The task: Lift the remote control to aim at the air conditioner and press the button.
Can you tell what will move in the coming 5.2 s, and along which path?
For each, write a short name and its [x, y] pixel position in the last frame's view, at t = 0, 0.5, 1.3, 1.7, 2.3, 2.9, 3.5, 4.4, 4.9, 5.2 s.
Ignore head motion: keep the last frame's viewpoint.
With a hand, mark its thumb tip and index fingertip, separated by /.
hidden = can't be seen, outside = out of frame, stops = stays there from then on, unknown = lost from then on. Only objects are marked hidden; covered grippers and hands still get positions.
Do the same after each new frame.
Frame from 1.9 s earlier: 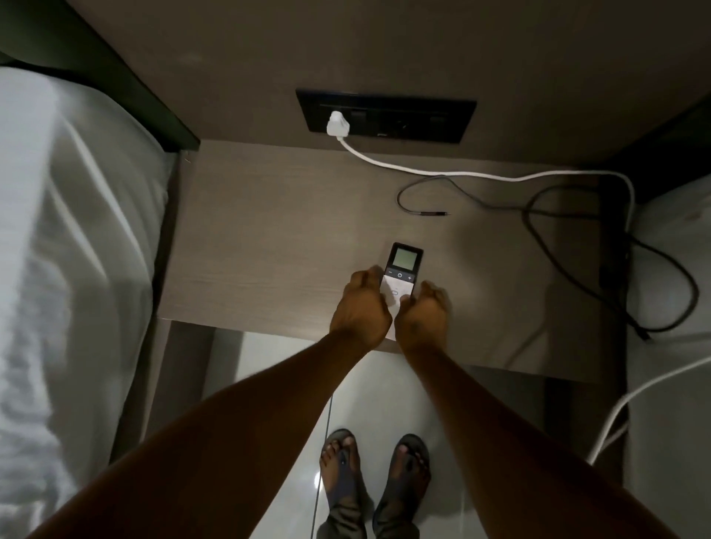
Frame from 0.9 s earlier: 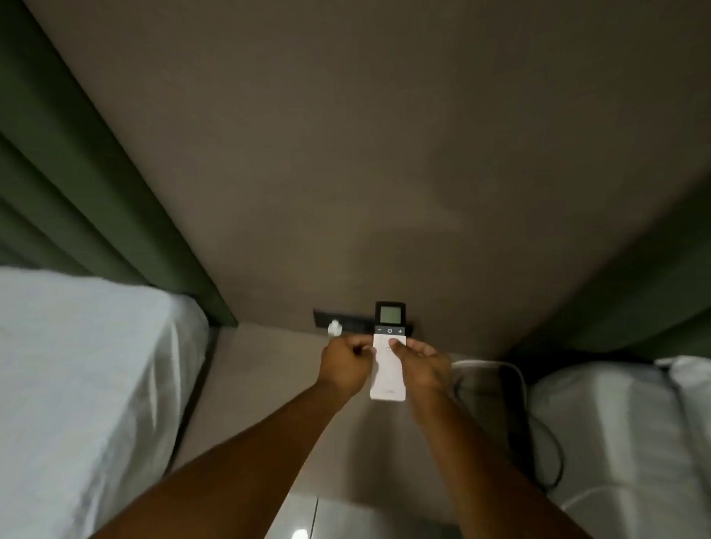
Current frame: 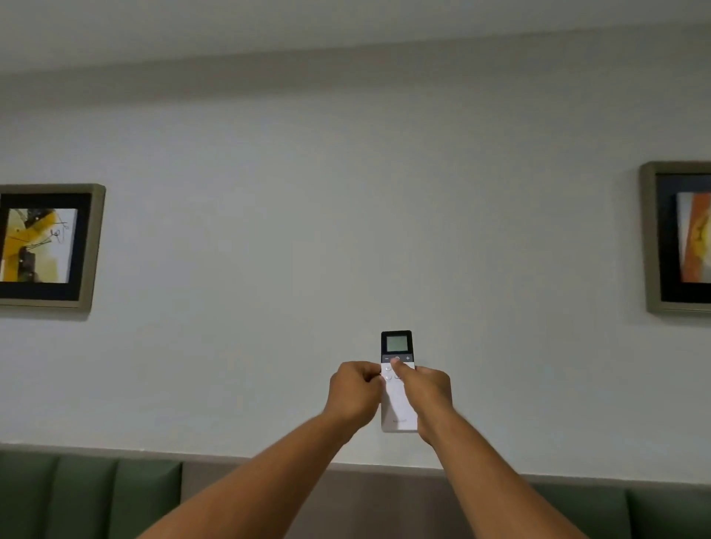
white and black remote control: [399, 380] [320, 380] hidden hidden hidden hidden hidden hidden hidden hidden
left hand: [375, 376]/[387, 372] [284, 359]/[276, 338] unknown
right hand: [392, 360]/[393, 374] [315, 362]/[315, 371] unknown

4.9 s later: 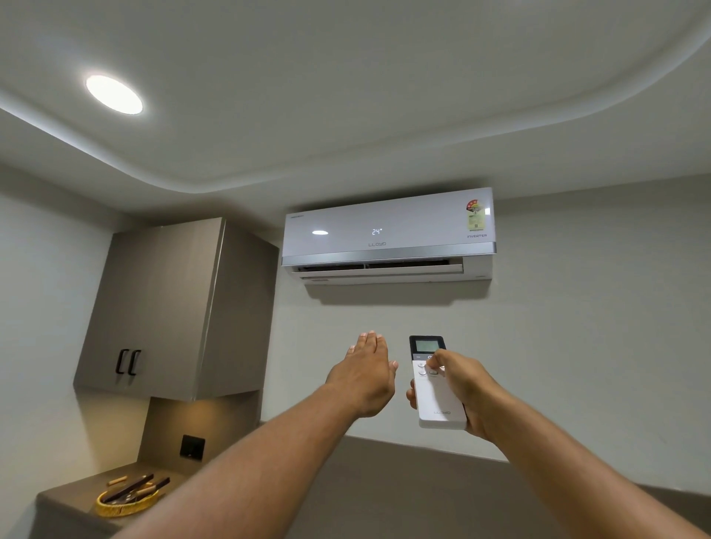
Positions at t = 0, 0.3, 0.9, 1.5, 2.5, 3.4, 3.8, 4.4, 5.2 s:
white and black remote control: [434, 380] [433, 380] [428, 383] [427, 387] [429, 379] [417, 378] [405, 376] [498, 404] hidden
left hand: [392, 361]/[379, 334] [392, 359]/[378, 332] [387, 361]/[375, 335] [389, 363]/[376, 337] [387, 362]/[373, 335] [372, 359]/[360, 332] [368, 361]/[354, 333] [457, 384]/[441, 356] unknown
right hand: [430, 372]/[424, 374] [428, 370]/[421, 373] [424, 375]/[419, 376] [424, 380]/[418, 382] [426, 373]/[420, 375] [416, 370]/[411, 371] [404, 369]/[401, 370] [496, 394]/[490, 395] unknown

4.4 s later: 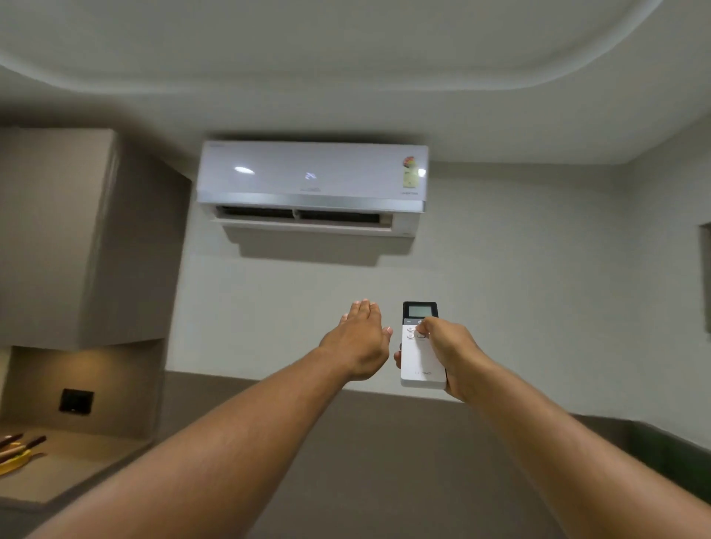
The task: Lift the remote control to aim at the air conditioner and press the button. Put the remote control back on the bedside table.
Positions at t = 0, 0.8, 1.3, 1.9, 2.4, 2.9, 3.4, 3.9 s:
white and black remote control: [422, 343] outside hidden hidden hidden hidden hidden hidden
left hand: [388, 326]/[373, 301] outside unknown
right hand: [422, 335]/[415, 336] outside unknown

